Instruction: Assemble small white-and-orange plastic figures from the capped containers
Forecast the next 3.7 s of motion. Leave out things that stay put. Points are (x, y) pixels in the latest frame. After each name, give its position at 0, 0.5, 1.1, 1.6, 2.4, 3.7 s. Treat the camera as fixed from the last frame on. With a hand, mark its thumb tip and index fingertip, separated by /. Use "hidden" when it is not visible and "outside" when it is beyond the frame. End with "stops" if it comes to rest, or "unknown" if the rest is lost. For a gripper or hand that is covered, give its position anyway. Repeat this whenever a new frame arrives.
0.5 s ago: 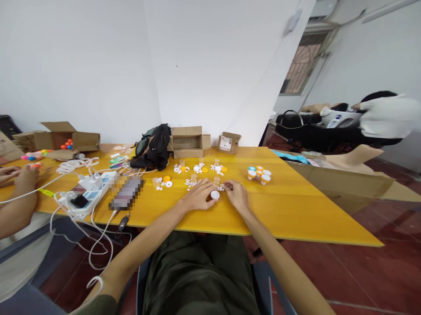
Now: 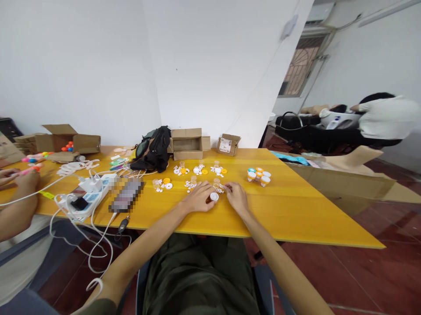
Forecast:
left hand: (214, 202)/(215, 198) (214, 202)/(216, 199) (214, 201)/(216, 197) (214, 201)/(216, 197) (213, 198)/(215, 195) (217, 194)/(220, 186)

